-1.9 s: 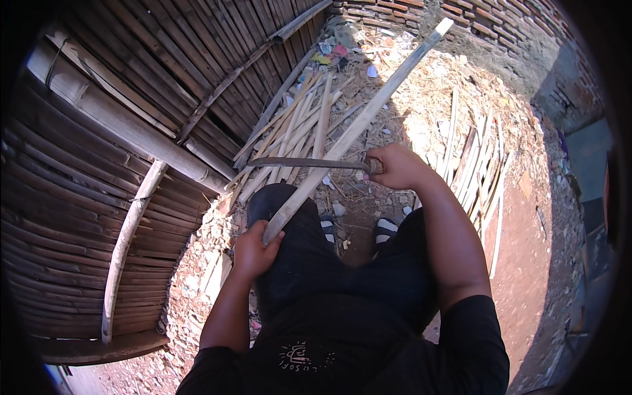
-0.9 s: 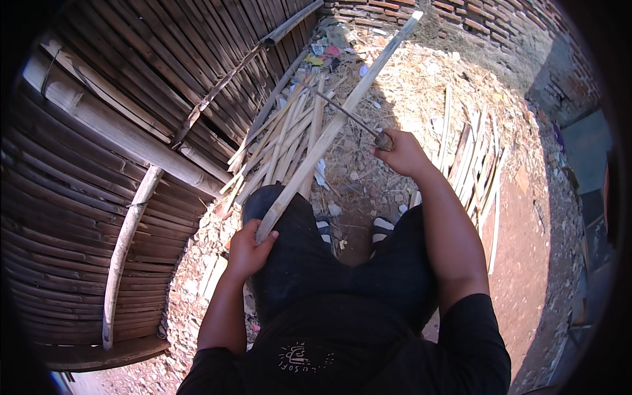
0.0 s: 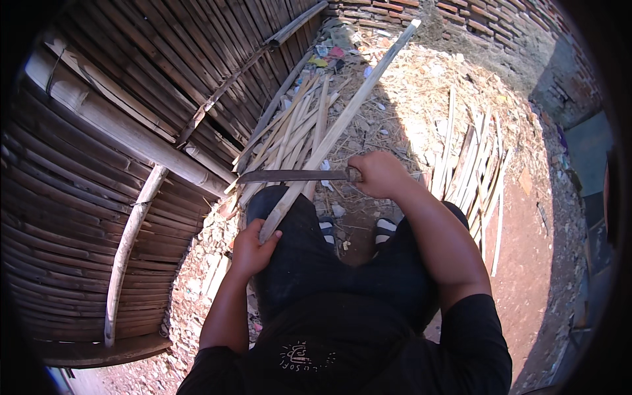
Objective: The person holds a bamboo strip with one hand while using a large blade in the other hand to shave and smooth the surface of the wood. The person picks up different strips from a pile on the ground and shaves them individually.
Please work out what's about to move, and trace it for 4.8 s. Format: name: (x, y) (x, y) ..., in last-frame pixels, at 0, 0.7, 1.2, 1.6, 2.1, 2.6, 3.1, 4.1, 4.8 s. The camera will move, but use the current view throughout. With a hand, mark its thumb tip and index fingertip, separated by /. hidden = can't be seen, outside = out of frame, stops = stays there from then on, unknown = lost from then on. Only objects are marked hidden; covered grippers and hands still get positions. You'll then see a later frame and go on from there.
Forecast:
machete with wooden handle: (300, 175) (298, 175) (366, 106) (294, 193) (316, 141) (355, 114) (288, 195) (351, 110) (325, 136)
right hand: (359, 182)/(357, 171) (351, 187)/(355, 170) (377, 149)/(384, 141) (349, 190)/(350, 173) (361, 169)/(367, 155) (373, 152)/(382, 141) (346, 196)/(344, 178) (378, 151)/(385, 137) (369, 164)/(376, 152)

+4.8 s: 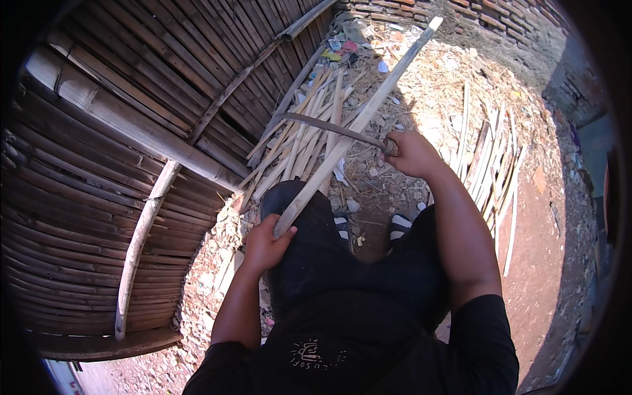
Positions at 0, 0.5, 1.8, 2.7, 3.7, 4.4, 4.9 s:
long pale bamboo strip: (357, 125) (357, 128) (360, 124) (359, 135) (362, 146) (356, 138) (341, 131)
machete with wooden handle: (340, 130) (309, 182) (337, 134) (335, 129) (316, 181) (335, 129) (333, 125)
left hand: (294, 229)/(282, 221) (293, 229)/(282, 223) (296, 230)/(285, 223) (291, 253)/(278, 243) (300, 255)/(287, 247) (299, 252)/(287, 244) (294, 251)/(285, 245)
right hand: (384, 159)/(391, 147) (366, 184)/(369, 170) (381, 164)/(388, 150) (384, 166)/(388, 151) (366, 191)/(370, 172) (378, 164)/(386, 153) (375, 163)/(385, 152)

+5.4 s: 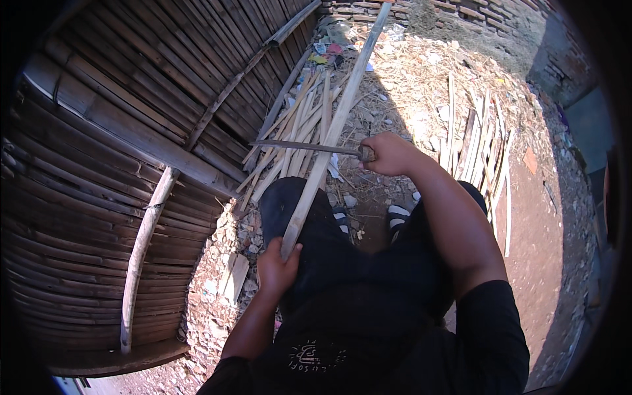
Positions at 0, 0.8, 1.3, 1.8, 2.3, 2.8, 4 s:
machete with wooden handle: (313, 147) (308, 186) (323, 142) (347, 101) (325, 141) (308, 200) (321, 145)
right hand: (362, 169)/(366, 155) (360, 189)/(363, 173) (373, 162)/(379, 148) (377, 143)/(387, 130) (373, 163)/(377, 146) (361, 190)/(361, 173) (370, 170)/(375, 155)

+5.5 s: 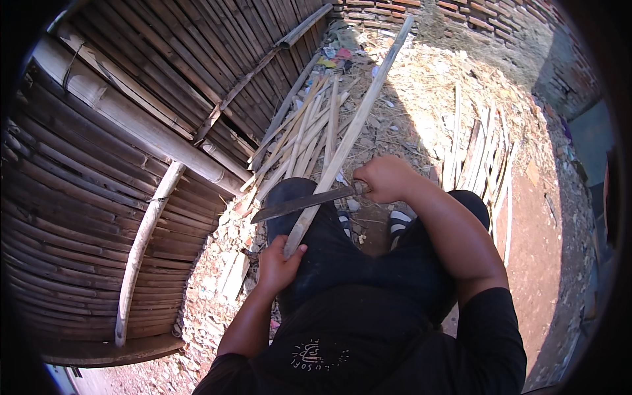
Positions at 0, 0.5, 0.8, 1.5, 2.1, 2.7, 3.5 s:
machete with wooden handle: (310, 200) (337, 127) (313, 203) (310, 212) (309, 207) (311, 199) (313, 199)
right hand: (362, 196)/(365, 180) (376, 161)/(384, 150) (365, 193)/(370, 178) (366, 199)/(367, 184) (363, 199)/(366, 185) (364, 201)/(366, 185) (366, 198)/(370, 181)

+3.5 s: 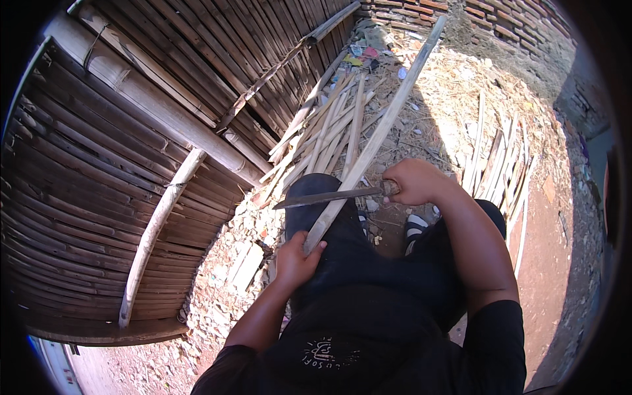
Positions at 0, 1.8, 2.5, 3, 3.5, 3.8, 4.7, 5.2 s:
long pale bamboo strip: (379, 135) (380, 135) (382, 134) (384, 136) (382, 134) (381, 135) (401, 128) (389, 127)
machete with wooden handle: (336, 196) (341, 192) (344, 189) (358, 157) (369, 138) (343, 191) (434, 87) (420, 79)
left hand: (324, 243)/(310, 238) (324, 244)/(310, 239) (324, 243)/(310, 239) (325, 243)/(311, 238) (324, 243)/(310, 237) (323, 243)/(310, 238) (306, 253)/(275, 208) unknown
right hand: (389, 199)/(393, 183) (394, 195)/(398, 180) (399, 191)/(400, 175) (408, 177)/(414, 163) (413, 168)/(419, 153) (394, 193)/(399, 178) (401, 122)/(409, 129) (390, 118)/(400, 124)

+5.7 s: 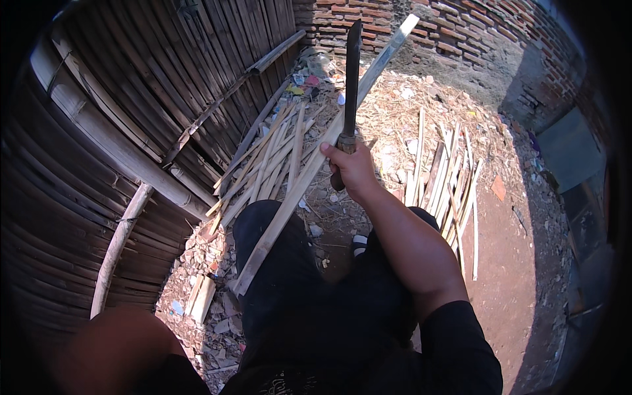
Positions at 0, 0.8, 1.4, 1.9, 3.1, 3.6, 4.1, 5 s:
long pale bamboo strip: (322, 151) (326, 140) (315, 145) (319, 153) (300, 146) (306, 146) (307, 149) (315, 153)
machete with wooden handle: (350, 104) (326, 101) (299, 153) (302, 164) (300, 139) (283, 177) (274, 215) (294, 169)
right hand: (325, 145)/(335, 151) (330, 160)/(340, 157) (338, 186)/(340, 174) (334, 193)/(340, 181) (336, 175)/(342, 164) (332, 192)/(335, 180) (329, 206)/(330, 193) (338, 192)/(343, 181)

